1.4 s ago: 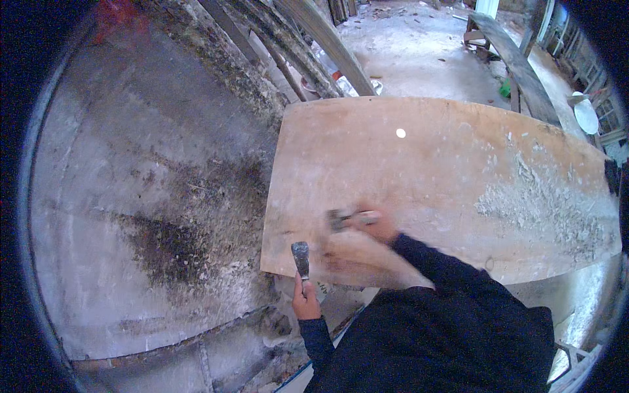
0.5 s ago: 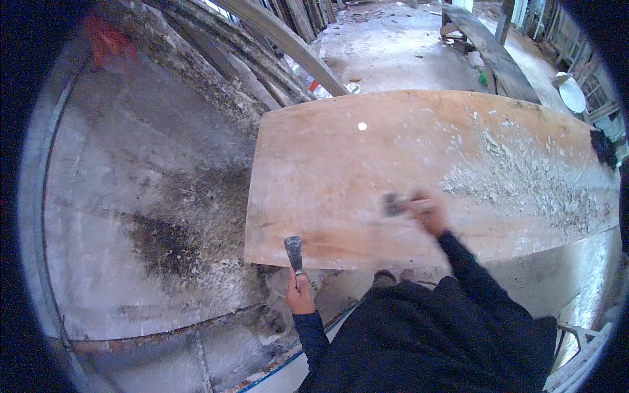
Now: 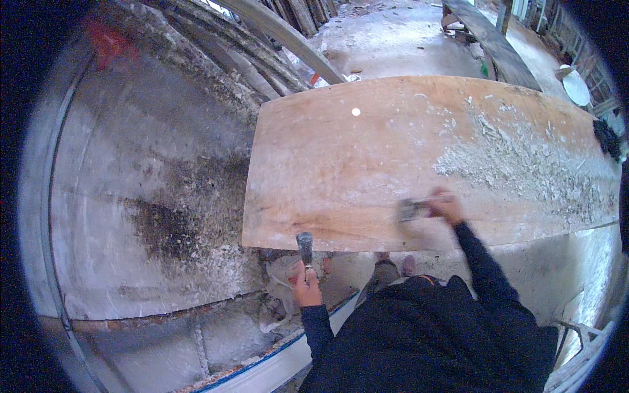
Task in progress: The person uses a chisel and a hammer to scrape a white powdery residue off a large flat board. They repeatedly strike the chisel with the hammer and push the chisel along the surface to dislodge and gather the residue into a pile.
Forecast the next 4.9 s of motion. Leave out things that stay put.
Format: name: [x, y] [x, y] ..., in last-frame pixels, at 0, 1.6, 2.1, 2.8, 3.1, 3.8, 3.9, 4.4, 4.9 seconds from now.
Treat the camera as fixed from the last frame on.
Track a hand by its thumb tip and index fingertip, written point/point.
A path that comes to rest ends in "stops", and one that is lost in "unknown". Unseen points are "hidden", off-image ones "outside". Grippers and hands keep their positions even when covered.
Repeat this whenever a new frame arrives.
metal putty scraper: [306, 252] hidden [498, 215] [408, 232] [326, 221] [291, 220] [292, 215] [299, 214] [301, 204]
worn paintbrush: [417, 207] [467, 222] [442, 210] [394, 209] [321, 232] [449, 177] [375, 169] [335, 163] [513, 190]
left hand: [310, 272]/[300, 264] [393, 328]/[409, 304] [393, 312]/[404, 289] [403, 289]/[407, 264] [313, 244]/[310, 227] [285, 237]/[282, 226] [285, 232]/[284, 222] [292, 227]/[293, 220] [297, 214]/[294, 215]
right hand: [427, 200]/[430, 199] [477, 220]/[477, 225] [447, 211]/[450, 215] [402, 210]/[407, 213] [331, 235]/[334, 230] [455, 172]/[460, 167] [383, 170]/[386, 166] [345, 156]/[348, 156] [513, 187]/[514, 189]

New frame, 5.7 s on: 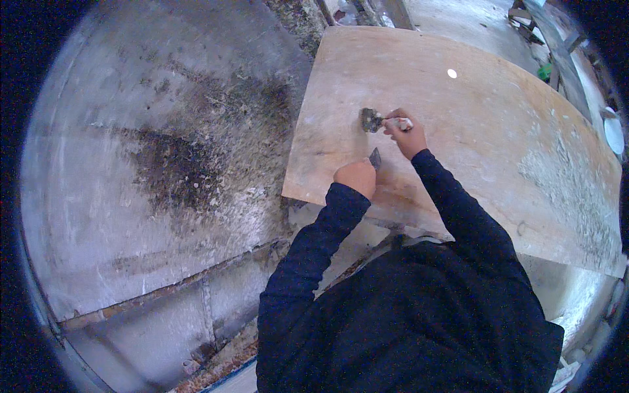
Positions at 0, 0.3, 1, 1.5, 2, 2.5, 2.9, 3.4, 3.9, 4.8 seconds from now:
metal putty scraper: [375, 159] [377, 156] [399, 165] [504, 190] [507, 182] [514, 173] [518, 168] [503, 187] [512, 151] [514, 159]
worn paintbrush: [380, 121] [468, 142] [482, 171] [568, 216] [568, 215] [567, 204] stops
left hand: [370, 173]/[363, 175] [372, 172]/[367, 174] [395, 169]/[385, 165] [497, 206]/[495, 187] [504, 208]/[500, 189] [511, 188]/[507, 171] [515, 175]/[512, 158] [501, 204]/[496, 188] [511, 166]/[506, 153] [511, 173]/[507, 160]
right hand: [388, 123]/[390, 121] [485, 144]/[483, 143] [498, 183]/[499, 179] [571, 216]/[570, 219] [571, 222]/[571, 223] [569, 209]/[570, 209] stops

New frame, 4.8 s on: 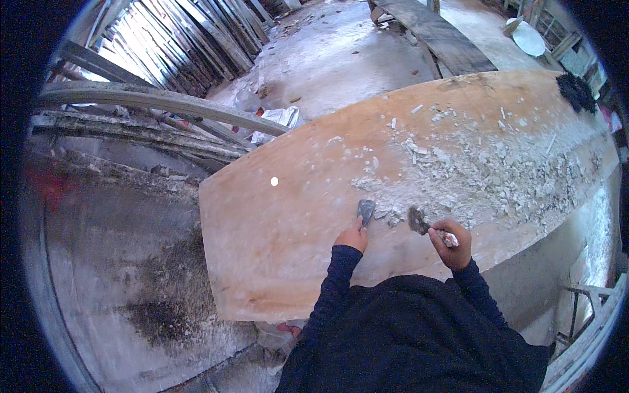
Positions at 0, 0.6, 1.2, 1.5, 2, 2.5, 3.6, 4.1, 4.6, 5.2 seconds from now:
metal putty scraper: [365, 213] [367, 219] [343, 207] [308, 259] [327, 260] [341, 255] [383, 245] [388, 237] [389, 232] [386, 225]
worn paintbrush: [427, 226] [427, 230] [387, 238] [324, 219] [455, 176] [417, 204] [458, 209] [448, 220] [445, 223] [434, 224]
left hand: [364, 231]/[360, 218] [368, 233]/[363, 220] [346, 226]/[335, 209] [315, 277]/[300, 266] [332, 280]/[319, 267] [343, 274]/[332, 259] [382, 265]/[380, 249] [387, 260]/[384, 242] [388, 253]/[387, 236] [387, 248]/[385, 232]
right hand: [433, 231]/[437, 229] [432, 234]/[436, 233] [390, 239]/[394, 236] [330, 212]/[334, 209] [454, 172]/[456, 173] [426, 201]/[429, 202] [468, 213]/[470, 211] [456, 228]/[458, 224] [452, 230]/[455, 227] [442, 231]/[446, 228]

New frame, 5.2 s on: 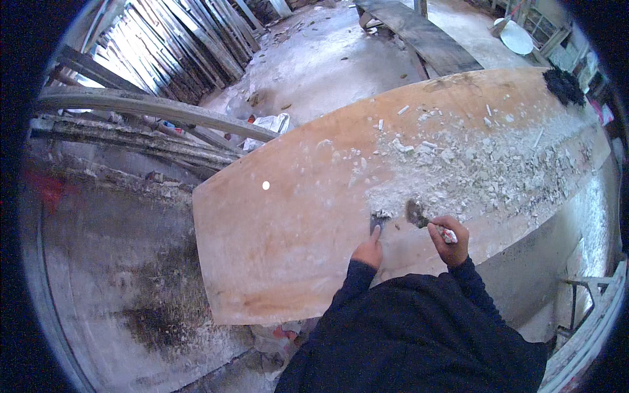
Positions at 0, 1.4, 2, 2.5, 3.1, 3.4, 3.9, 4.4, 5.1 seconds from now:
metal putty scraper: [377, 224] [376, 237] [386, 224] [390, 232] [393, 232] [391, 220] [390, 224] [399, 231] [394, 224]
worn paintbrush: [425, 220] [427, 228] [426, 245] [432, 255] [434, 258] [438, 238] [445, 252] [453, 268] [447, 258]
left hand: [379, 247]/[377, 232] [378, 263]/[369, 240] [387, 251]/[379, 232] [388, 261]/[383, 238] [392, 261]/[386, 239] [395, 247]/[388, 226] [392, 251]/[386, 232] [415, 253]/[406, 240] [413, 244]/[396, 224]
right hand: [433, 227]/[436, 223] [432, 232]/[435, 229] [386, 249]/[385, 234] [389, 258]/[390, 241] [392, 257]/[392, 240] [395, 243]/[395, 228] [399, 253]/[395, 237] [409, 264]/[408, 238] [401, 251]/[400, 232]

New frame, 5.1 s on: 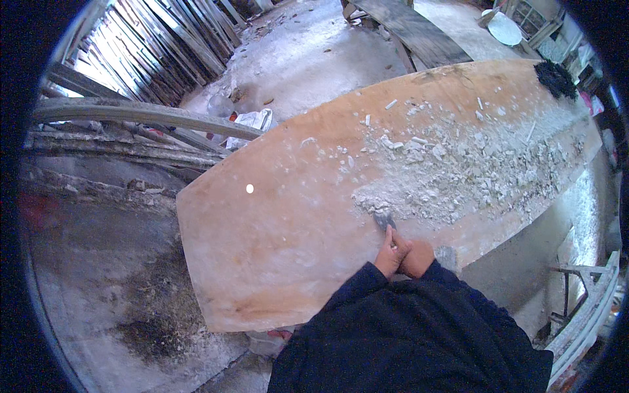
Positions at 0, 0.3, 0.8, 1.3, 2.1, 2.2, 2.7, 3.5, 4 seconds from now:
metal putty scraper: [385, 223] [379, 216] [380, 223] [372, 212] [377, 205] [374, 196] [368, 207] [359, 173] [359, 184]
worn paintbrush: [440, 257] [435, 248] [439, 255] [427, 241] [429, 239] [425, 232] [426, 235] [420, 222] [416, 214]
left hand: [406, 243]/[387, 223] [397, 232]/[380, 215] [404, 242]/[385, 228] [391, 229]/[377, 216] [396, 216]/[380, 204] [393, 209]/[377, 198] [391, 225]/[371, 212] [369, 179]/[366, 179] [382, 205]/[363, 192]
right hand: [393, 251]/[392, 232] [387, 236]/[384, 224] [391, 254]/[388, 236] [380, 242]/[379, 227] [382, 228]/[388, 223] [380, 222]/[387, 219] [375, 234]/[374, 219] [354, 192]/[359, 186] [364, 213]/[367, 200]

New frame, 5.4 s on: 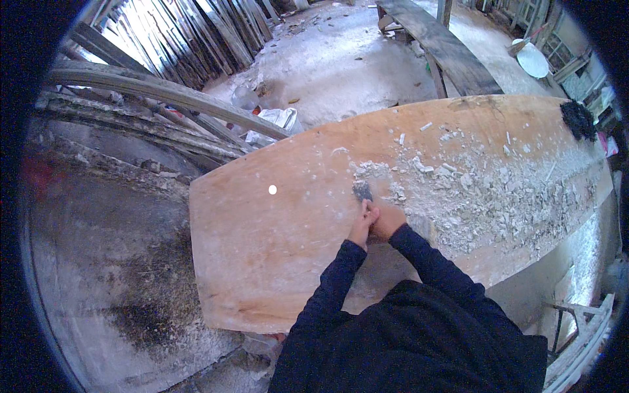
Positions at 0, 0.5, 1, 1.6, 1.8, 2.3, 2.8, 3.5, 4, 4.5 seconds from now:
metal putty scraper: [364, 194] [367, 184] [361, 172] [359, 169] [360, 171] [357, 176] [352, 155] [347, 152] [338, 161] [340, 155]
left hand: [376, 209]/[365, 200] [375, 193]/[376, 191] [367, 177]/[366, 173] [376, 176]/[374, 178] [376, 182]/[369, 177] [370, 183]/[368, 181] [364, 161]/[366, 162] [358, 155]/[360, 155] [346, 165]/[348, 164] [353, 160]/[355, 161]
right hand: [366, 216]/[368, 209] [368, 209]/[371, 198] [364, 193]/[369, 190] [364, 191]/[363, 183] [364, 194]/[366, 190] [360, 191]/[362, 186] [353, 172]/[357, 171] [354, 183]/[358, 173] [341, 178]/[343, 174] [344, 171]/[350, 170]

